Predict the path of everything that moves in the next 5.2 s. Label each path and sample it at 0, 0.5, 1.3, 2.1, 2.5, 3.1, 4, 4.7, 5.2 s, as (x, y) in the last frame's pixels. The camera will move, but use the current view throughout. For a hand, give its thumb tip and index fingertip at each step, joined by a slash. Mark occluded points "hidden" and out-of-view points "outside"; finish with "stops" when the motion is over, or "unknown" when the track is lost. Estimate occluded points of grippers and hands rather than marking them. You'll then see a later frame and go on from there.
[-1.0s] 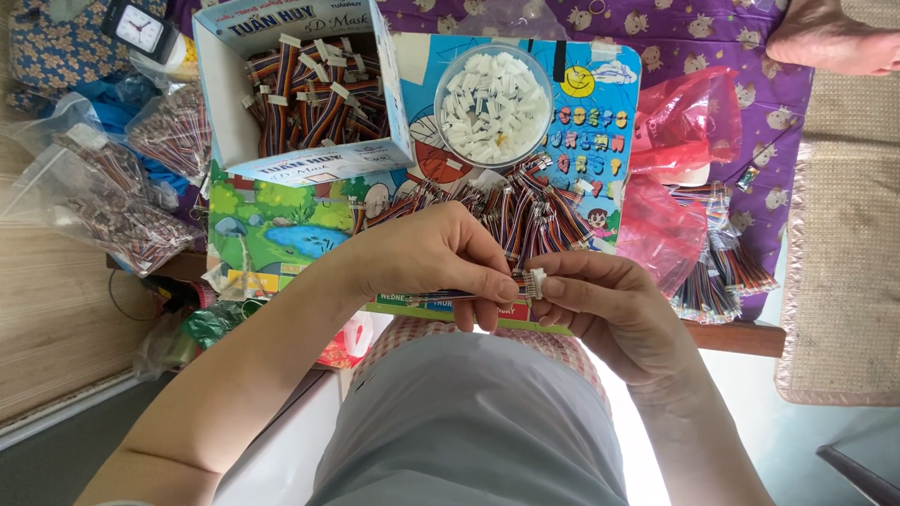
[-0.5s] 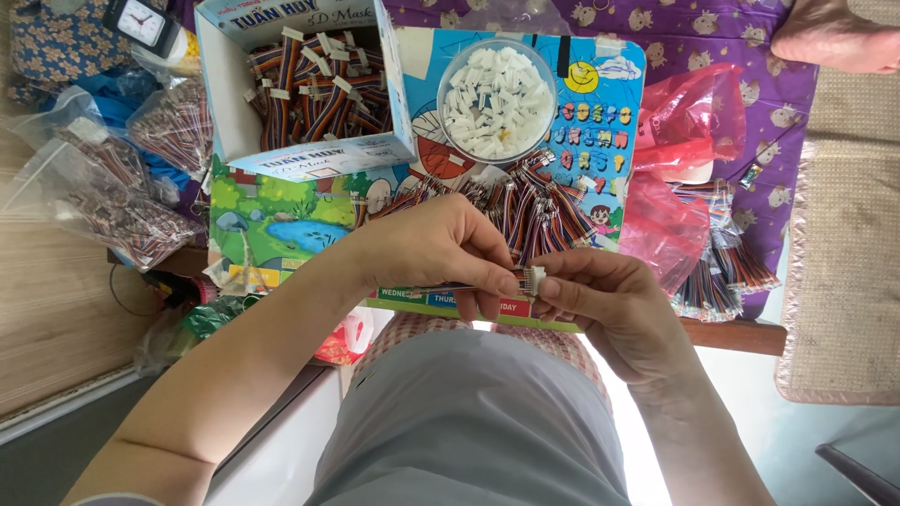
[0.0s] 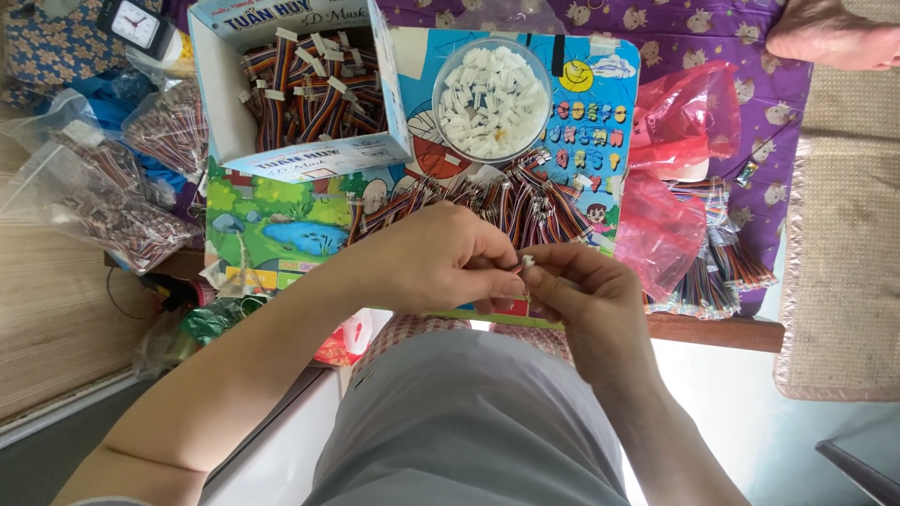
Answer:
multicolored ribbon cable with white connector: (512, 270) (506, 273) (500, 276) (312, 107) hidden hidden hidden hidden hidden
multicolored ribbon cable: hidden hidden hidden hidden hidden hidden (541, 230) (512, 271) (518, 304)
left hand: (511, 284)/(514, 297) (496, 281)/(495, 302) (492, 275)/(483, 292) (319, 118)/(313, 132) (340, 110)/(336, 77) (518, 248)/(522, 251) (558, 235)/(574, 244) (541, 245)/(559, 260) (567, 302)/(544, 329)
right hand: (522, 278)/(524, 260) (514, 284)/(519, 266) (508, 287)/(511, 269) (593, 229)/(597, 222) (576, 229)/(581, 229) (585, 231)/(588, 231) (545, 255)/(539, 259) (579, 251)/(557, 246) (569, 241)/(555, 281)

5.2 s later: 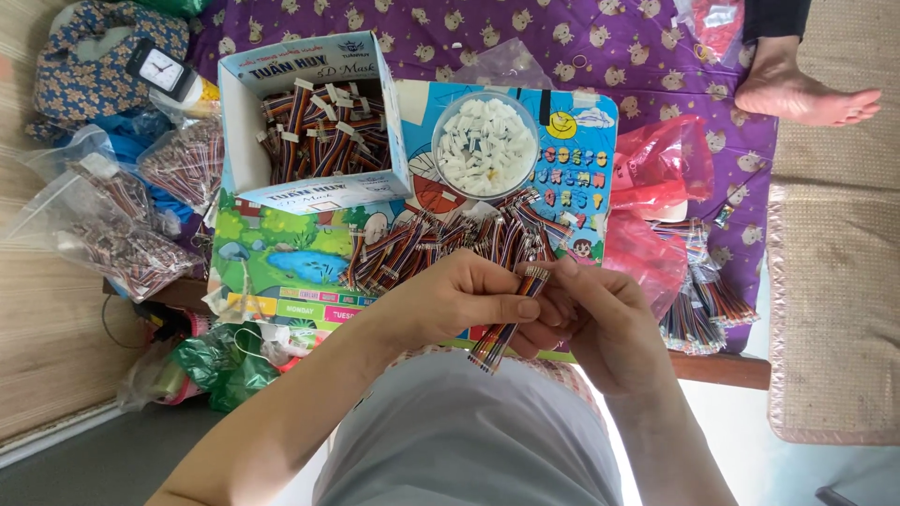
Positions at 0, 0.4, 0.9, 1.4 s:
multicolored ribbon cable: (510, 319) (507, 326) (506, 299) (510, 308)
small white plastic connector: hidden hidden (541, 283) (528, 303)
left hand: (553, 315)/(533, 338) (545, 312)/(538, 330) (519, 293)/(527, 302) (525, 323)/(532, 329)
right hand: (557, 264)/(544, 301) (543, 268)/(528, 272) (554, 288)/(539, 250) (532, 295)/(518, 288)

